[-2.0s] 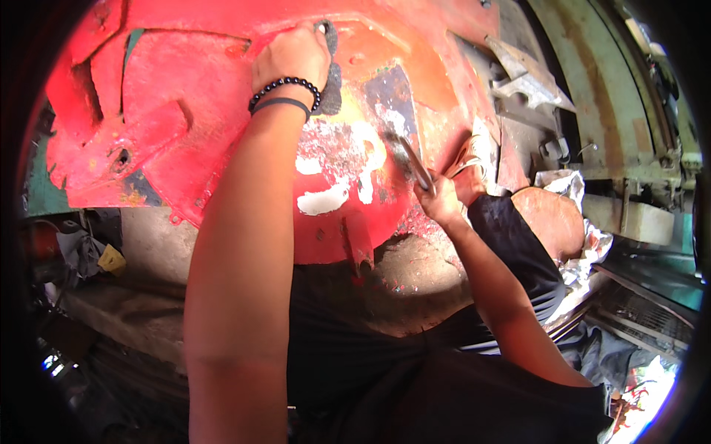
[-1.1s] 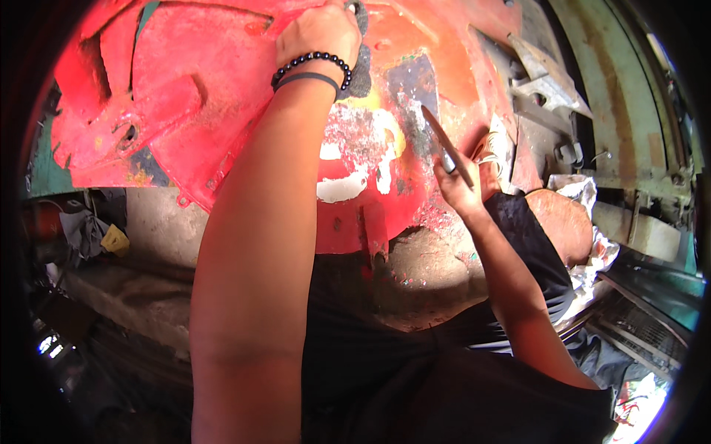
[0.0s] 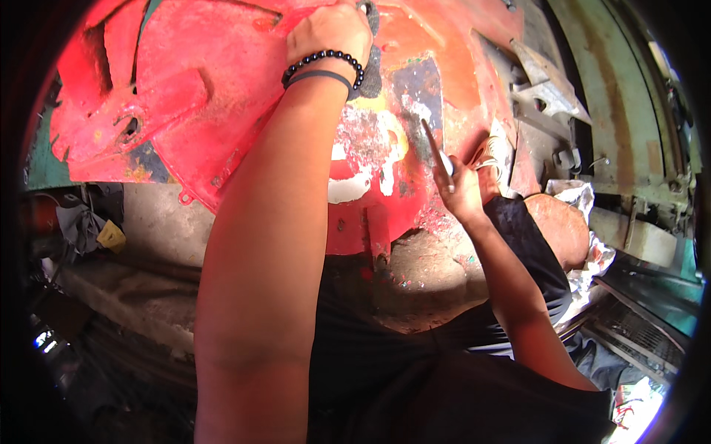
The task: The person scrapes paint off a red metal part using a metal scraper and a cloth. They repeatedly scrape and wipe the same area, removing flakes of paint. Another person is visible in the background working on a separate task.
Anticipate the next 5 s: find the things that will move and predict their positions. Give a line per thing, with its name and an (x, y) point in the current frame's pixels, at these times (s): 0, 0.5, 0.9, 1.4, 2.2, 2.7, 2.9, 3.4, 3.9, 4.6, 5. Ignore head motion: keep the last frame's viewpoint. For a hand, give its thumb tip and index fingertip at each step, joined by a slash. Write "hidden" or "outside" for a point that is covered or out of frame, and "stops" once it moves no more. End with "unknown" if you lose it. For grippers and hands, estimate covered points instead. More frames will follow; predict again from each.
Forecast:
T-shaped metal scraper (chipping hammer): (439, 155) (414, 152) (418, 142) (421, 146) (425, 148) (423, 146) (416, 150) (417, 152) (421, 148) stops
right hand: (435, 170)/(443, 167) (431, 165)/(446, 152) (434, 156)/(447, 144) (439, 159)/(450, 147) (442, 160)/(456, 151) stops

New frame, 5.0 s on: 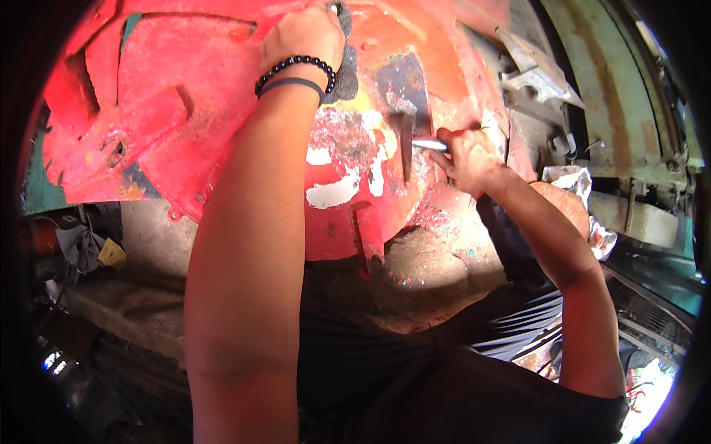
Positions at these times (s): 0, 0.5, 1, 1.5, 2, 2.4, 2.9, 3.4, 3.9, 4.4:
T-shaped metal scraper (chipping hammer): (413, 142) (411, 141) (404, 132) (404, 135) (405, 134) (407, 140) (409, 138) (409, 140) (437, 195) (454, 193)
dark grey cloth: (348, 63) (349, 63) (349, 63) (348, 64) (350, 62) (349, 62) (347, 63) (348, 63) (342, 63) (330, 64)
left hand: (337, 4)/(322, 25) (335, 8)/(318, 24) (334, 6)/(318, 25) (336, 4)/(320, 22) (335, 7)/(320, 25) (336, 4)/(320, 22) (335, 5)/(319, 23) (330, 11)/(312, 13) (329, 12)/(312, 18) (322, 14)/(303, 20)
right hand: (433, 154)/(444, 146) (430, 151)/(441, 145) (422, 146)/(438, 138) (422, 149)/(437, 139) (424, 147)/(437, 138) (425, 153)/(437, 144) (426, 150)/(438, 141) (422, 154)/(433, 139) (432, 212)/(444, 212) (446, 220)/(452, 213)

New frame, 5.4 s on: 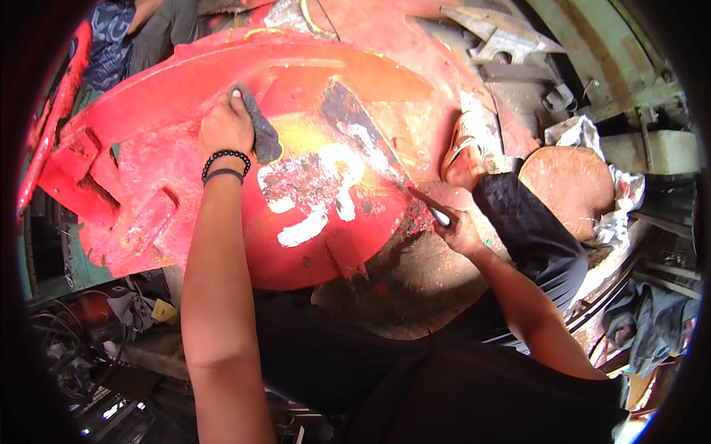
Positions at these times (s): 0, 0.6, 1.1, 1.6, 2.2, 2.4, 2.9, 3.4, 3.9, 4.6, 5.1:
T-shaped metal scraper (chipping hammer): (435, 209) (417, 202) (207, 287) (177, 363) (205, 272) (201, 301) outside hidden (439, 230) stops
dark grey cloth: (262, 130) (271, 130) (275, 126) (276, 124) (276, 127) (275, 128) (275, 127) (271, 127) (274, 129) (259, 115) (253, 115)
left hand: (237, 93)/(230, 105) (245, 93)/(241, 104) (253, 95)/(247, 102) (253, 94)/(247, 101) (254, 94)/(249, 101) (253, 95)/(247, 101) (255, 94)/(249, 101) (249, 93)/(244, 103) (249, 93)/(244, 102) (238, 91)/(224, 95) (280, 123)/(260, 97)
right hand: (436, 225)/(437, 217) (414, 232)/(417, 223) (225, 356)/(241, 347) (212, 410)/(219, 387) (229, 355)/(246, 346) (230, 371)/(256, 362) (142, 209)/(158, 173) unknown

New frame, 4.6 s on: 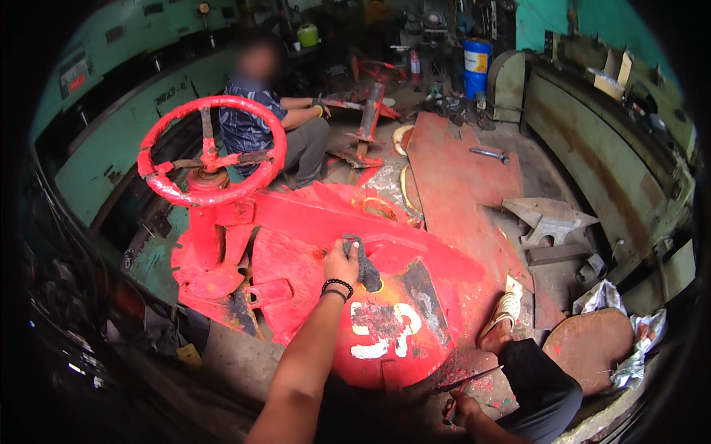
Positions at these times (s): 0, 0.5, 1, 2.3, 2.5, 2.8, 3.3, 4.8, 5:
left hand: (358, 245)/(347, 242) (376, 277)/(368, 254) (375, 267)/(360, 247) (367, 279)/(361, 251) (366, 279)/(359, 251) (424, 244)/(396, 192) (498, 34)/outside (408, 342)/(405, 318) (419, 345)/(419, 319)

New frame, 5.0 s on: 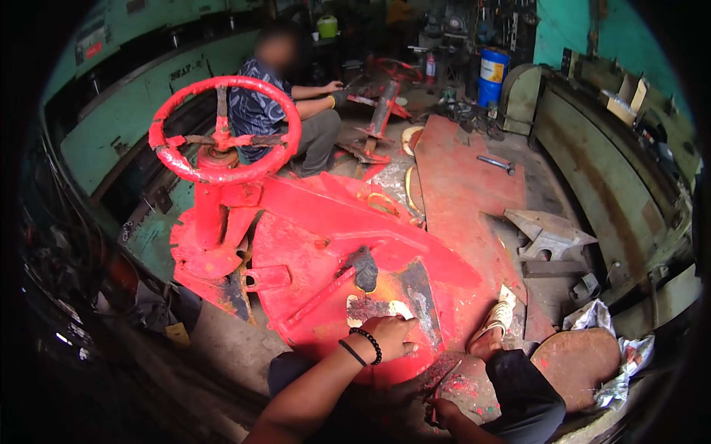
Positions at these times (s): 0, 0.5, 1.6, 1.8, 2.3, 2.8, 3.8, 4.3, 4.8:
T-shaped metal scraper (chipping hammer): (438, 390) (441, 390) (465, 377) (457, 361) (453, 362) (467, 360) (457, 365) (463, 365) (454, 370)
left hand: (413, 344)/(414, 318) (420, 346)/(426, 310) (362, 266)/(353, 252) stops
right hand: (427, 400)/(425, 403) (431, 398)/(431, 402) (447, 391)/(452, 394) (443, 375)/(452, 370) (453, 373)/(457, 370) (455, 361)/(460, 366) (458, 376)/(462, 374) (460, 376)/(463, 373) (452, 378)/(455, 376)

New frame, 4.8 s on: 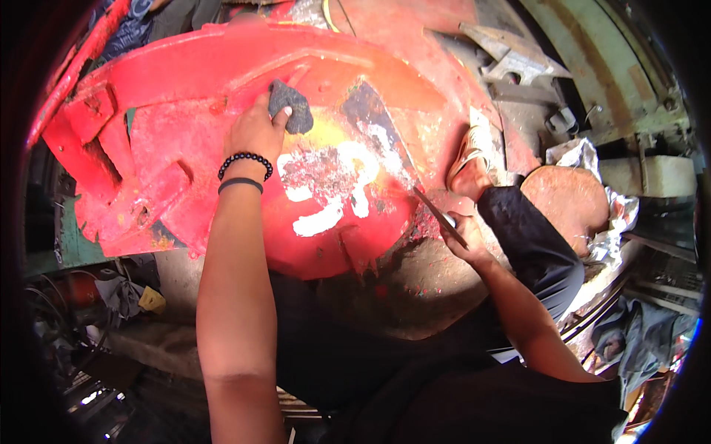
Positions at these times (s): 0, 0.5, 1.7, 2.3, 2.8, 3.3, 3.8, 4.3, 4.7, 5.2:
T-shaped metal scraper (chipping hammer): (442, 218) (451, 209) hidden hidden outside (451, 204) (433, 236) (428, 237) (456, 215) (445, 189)
dark grey cloth: (292, 107) (296, 111) (286, 98) (282, 95) (286, 94) (288, 97) (286, 99) (287, 99) (293, 109) (290, 107)
left hand: (287, 109)/(267, 96) (292, 115)/(274, 102) (312, 111)/(287, 89) (320, 104)/(290, 90) (317, 104)/(291, 95) (311, 109)/(290, 107) (308, 112)/(288, 110) (306, 109)/(287, 102) (283, 95)/(263, 98) (293, 104)/(266, 101)
right hand: (443, 229)/(446, 225) (450, 225)/(443, 204) unknown

